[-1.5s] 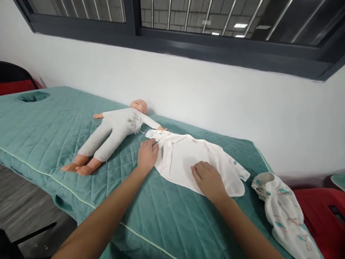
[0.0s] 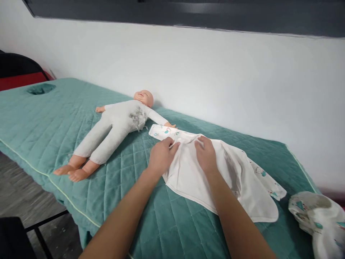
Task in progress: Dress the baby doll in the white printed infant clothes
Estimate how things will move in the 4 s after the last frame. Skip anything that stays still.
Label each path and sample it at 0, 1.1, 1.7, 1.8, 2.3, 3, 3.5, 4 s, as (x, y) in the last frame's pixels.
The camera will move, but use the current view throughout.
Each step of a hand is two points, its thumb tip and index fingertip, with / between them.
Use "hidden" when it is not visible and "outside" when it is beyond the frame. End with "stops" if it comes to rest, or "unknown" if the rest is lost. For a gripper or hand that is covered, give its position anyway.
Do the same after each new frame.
white printed infant shirt: (213, 173) (220, 174) (220, 178) (218, 177) (215, 173) (213, 175) stops
left hand: (177, 144)/(174, 148) (202, 189)/(205, 190) (165, 176)/(158, 168) (182, 181)/(182, 173) (191, 182)/(194, 182) (192, 183)/(194, 181) (191, 182)/(194, 181) (232, 174)/(233, 164)
right hand: (197, 142)/(196, 138) (206, 145)/(207, 142) (200, 142)/(196, 136) (198, 145)/(193, 141) (185, 150)/(193, 132) (242, 160)/(239, 151) (274, 164)/(270, 164) (250, 162)/(248, 160)

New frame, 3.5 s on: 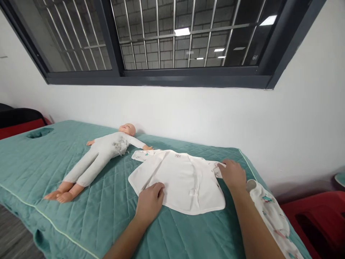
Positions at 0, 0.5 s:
left hand: (160, 189)/(164, 188) (192, 176)/(194, 169)
right hand: (221, 164)/(221, 164) (206, 165)/(207, 165)

